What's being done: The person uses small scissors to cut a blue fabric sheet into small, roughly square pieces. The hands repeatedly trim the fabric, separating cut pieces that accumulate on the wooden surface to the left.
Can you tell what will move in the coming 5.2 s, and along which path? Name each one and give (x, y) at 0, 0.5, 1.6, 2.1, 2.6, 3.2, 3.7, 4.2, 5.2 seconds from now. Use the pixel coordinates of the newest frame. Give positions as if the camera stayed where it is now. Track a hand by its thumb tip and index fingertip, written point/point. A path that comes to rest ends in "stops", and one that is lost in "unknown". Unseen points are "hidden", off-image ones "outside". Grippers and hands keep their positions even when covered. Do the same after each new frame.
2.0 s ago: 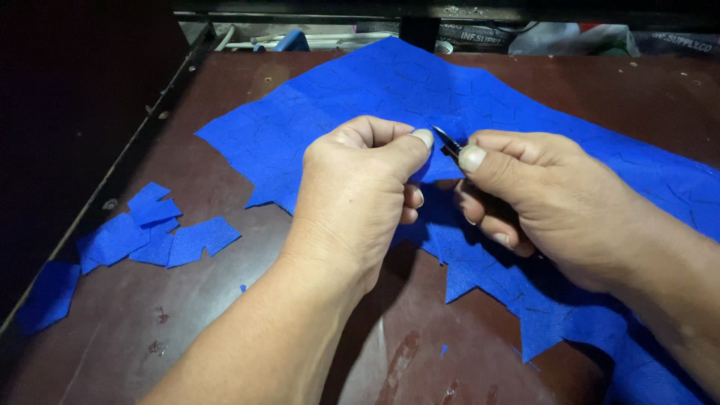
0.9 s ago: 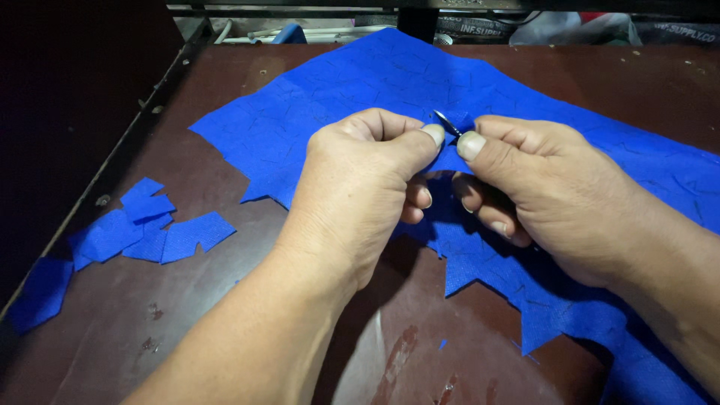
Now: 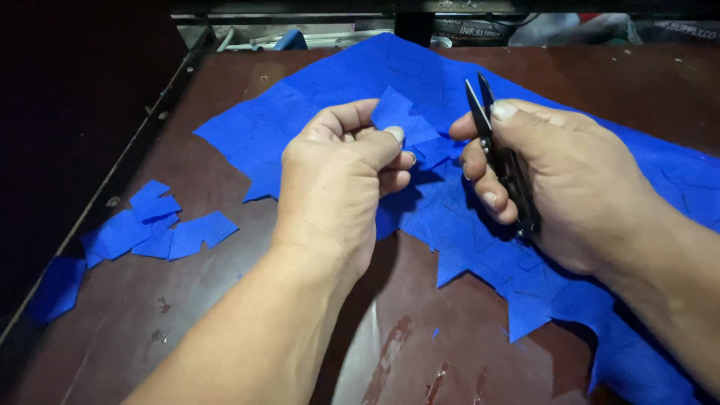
black thread snips: (498, 155) (493, 164) (478, 176) (473, 129) (447, 160) (483, 148) (500, 234) (530, 121) (672, 133)
large blue fabric sheet: (456, 180) (456, 180) (456, 180) (456, 180) (482, 138) (493, 143) (496, 144) (491, 151) (531, 161)
small notched blue fabric piece: (401, 119) (405, 124) (215, 212) (207, 216) stops
left hand: (398, 132)/(379, 105) (403, 136)/(390, 110) (178, 207)/(201, 191) (361, 226)/(323, 221) (374, 211)/(345, 215) (404, 145)/(397, 166) (390, 134)/(378, 144) (405, 171)/(383, 170) (454, 149)/(433, 152)
right hand: (493, 108)/(456, 129) (480, 117)/(449, 136) (463, 127)/(437, 151) (473, 115)/(448, 142) (434, 173)/(454, 167) (445, 161)/(444, 158) (472, 173)/(437, 216) (527, 135)/(549, 137) (663, 148)/(673, 134)

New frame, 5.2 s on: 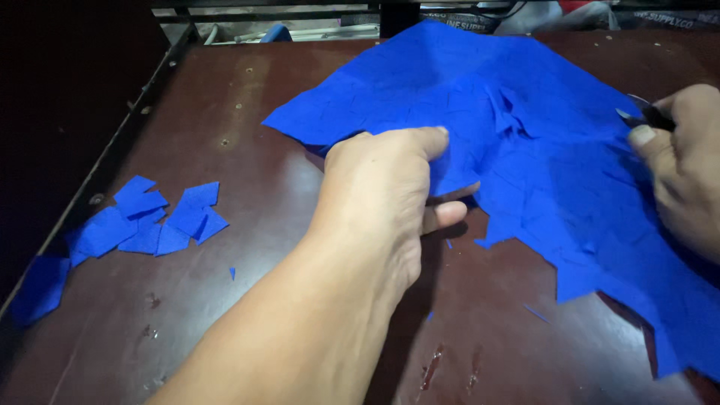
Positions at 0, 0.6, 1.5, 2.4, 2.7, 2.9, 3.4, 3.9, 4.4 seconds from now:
black thread snips: (652, 117) (535, 81) (532, 245) (525, 229) (529, 228) (527, 229) (528, 230) (528, 229) (524, 221)
large blue fabric sheet: (518, 146) (498, 122) (493, 116) (487, 119) (487, 121) (485, 124) (485, 125) (488, 121) (482, 121)
left hand: (441, 133)/(420, 138) (422, 116)/(423, 150) (427, 125)/(403, 162) (442, 142)/(444, 165) (444, 150)/(433, 167) (443, 146)/(432, 167) (448, 151)/(431, 169) (448, 148)/(434, 170) (450, 143)/(435, 171)
right hand: (644, 131)/(654, 118) (518, 87)/(514, 69) (515, 180)/(460, 206) (498, 179)/(492, 219) (507, 172)/(476, 194) (506, 174)/(477, 191) (506, 171)/(478, 191) (507, 173)/(481, 191) (499, 159)/(492, 197)

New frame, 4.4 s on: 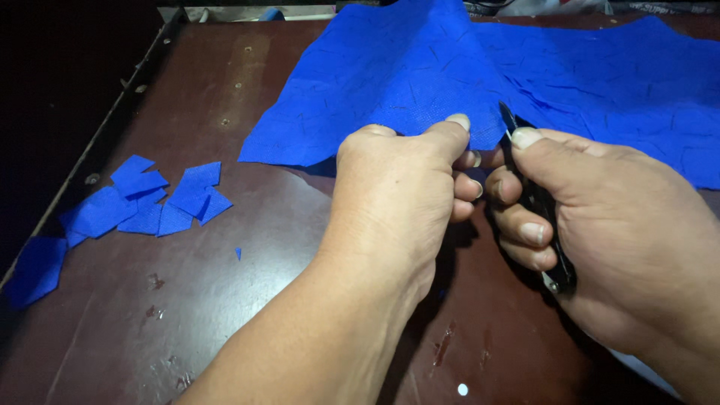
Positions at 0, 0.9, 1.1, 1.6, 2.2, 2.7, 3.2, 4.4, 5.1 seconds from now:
black thread snips: (536, 197) (526, 186) (523, 188) (610, 182) (590, 102) (587, 148) (591, 153) (572, 134) (561, 125)
large blue fabric sheet: (506, 84) (507, 88) (506, 86) (498, 88) (483, 99) (479, 102) (479, 95) (461, 91) (456, 88)
left hand: (464, 117)/(447, 146) (464, 124)/(459, 154) (464, 122)/(454, 149) (453, 132)/(450, 147) (442, 125)/(437, 144) (464, 151)/(430, 146) (469, 154)/(484, 146) (453, 123)/(425, 157) (408, 101)/(432, 98)
right hand: (511, 134)/(503, 173) (505, 128)/(500, 166) (494, 135)/(501, 166) (583, 128)/(518, 170) (562, 60)/(542, 79) (559, 105)/(508, 131) (554, 118)/(512, 164) (529, 106)/(503, 153) (523, 98)/(494, 144)

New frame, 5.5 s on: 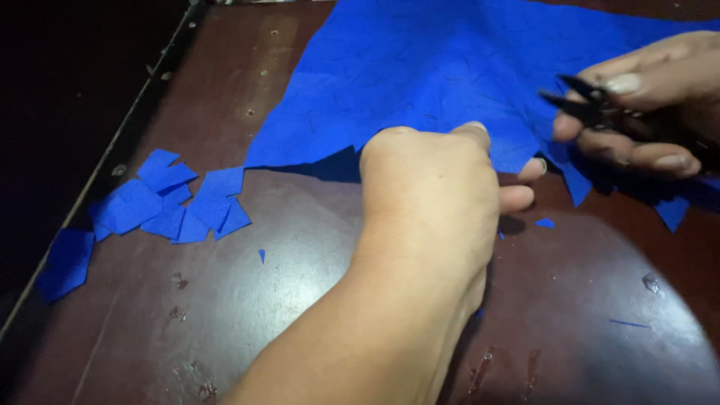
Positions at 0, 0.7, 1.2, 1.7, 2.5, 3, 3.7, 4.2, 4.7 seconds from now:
black thread snips: (636, 121) (629, 195) (603, 178) (600, 172) (600, 169) (601, 159) (589, 163) (589, 164) (565, 157)
large blue fabric sheet: (518, 88) (541, 93) (516, 85) (507, 84) stops
left hand: (474, 141)/(490, 149) (475, 142)/(452, 140) (438, 112)/(429, 129) (421, 101)/(427, 113) (465, 121)/(432, 135) (464, 118)/(425, 132) (468, 156)/(444, 146) (471, 153)/(443, 145) (485, 147)/(454, 148)
right hand: (591, 110)/(549, 156) (593, 138)/(543, 175) (556, 130)/(516, 172) (557, 128)/(518, 172) (558, 129)/(519, 169) (550, 113)/(514, 164) (536, 122)/(512, 167) (536, 123)/(518, 164) (517, 116)/(535, 168)

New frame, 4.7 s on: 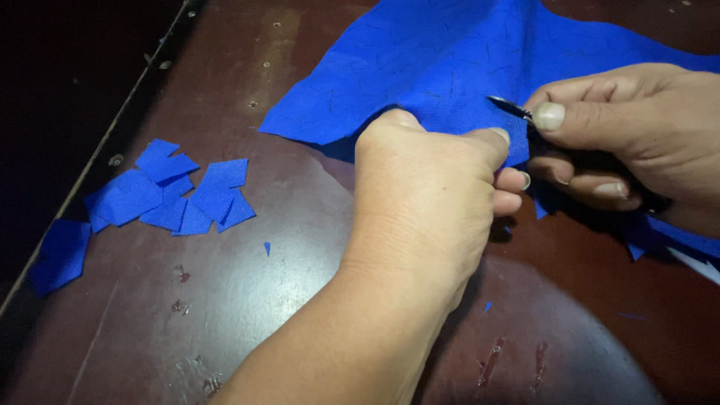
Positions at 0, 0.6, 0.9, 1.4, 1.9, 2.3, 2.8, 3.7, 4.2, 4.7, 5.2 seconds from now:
black thread snips: (574, 154) (551, 145) (627, 132) (648, 96) (625, 123) (610, 85) (578, 69) outside outside outside outside
large blue fabric sheet: (523, 79) (519, 74) (525, 71) (545, 85) (536, 110) (530, 93) (527, 93) (613, 78) (661, 66) (703, 62) (714, 77)
left hand: (499, 141)/(467, 142) (507, 145)/(490, 151) (507, 141)/(485, 142) (504, 138)/(488, 140) (483, 123)/(462, 133) (519, 132)/(463, 145) (511, 118)/(477, 143) (502, 50)/(512, 91) (541, 52)/(574, 86) (623, 58)/(632, 93) (623, 64)/(616, 117)
right hand: (527, 112)/(542, 165) (516, 110)/(541, 152) (587, 92)/(539, 136) (636, 45)/(596, 75) (594, 67)/(547, 102) (554, 62)/(537, 118) (540, 57)/(531, 113) outside/(658, 78) (696, 107)/outside outside unknown

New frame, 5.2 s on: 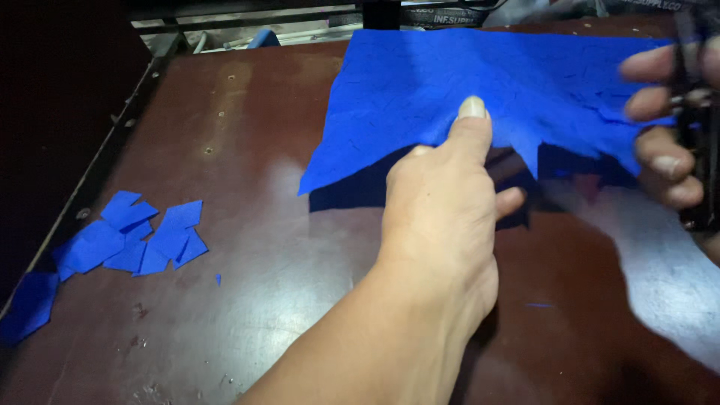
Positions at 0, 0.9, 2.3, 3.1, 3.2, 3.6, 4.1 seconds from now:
black thread snips: (627, 155) (561, 111) (470, 105) (466, 91) (472, 109) (488, 100) (423, 119)
large blue fabric sheet: (540, 101) (445, 130) (422, 121) (451, 150) (447, 146) (396, 142) (376, 141)
left hand: (472, 97)/(487, 136) (399, 139)/(392, 154) (362, 127)/(365, 132) (339, 166)/(342, 146) (337, 168)/(338, 147) (329, 135)/(337, 150) (340, 136)/(338, 154)

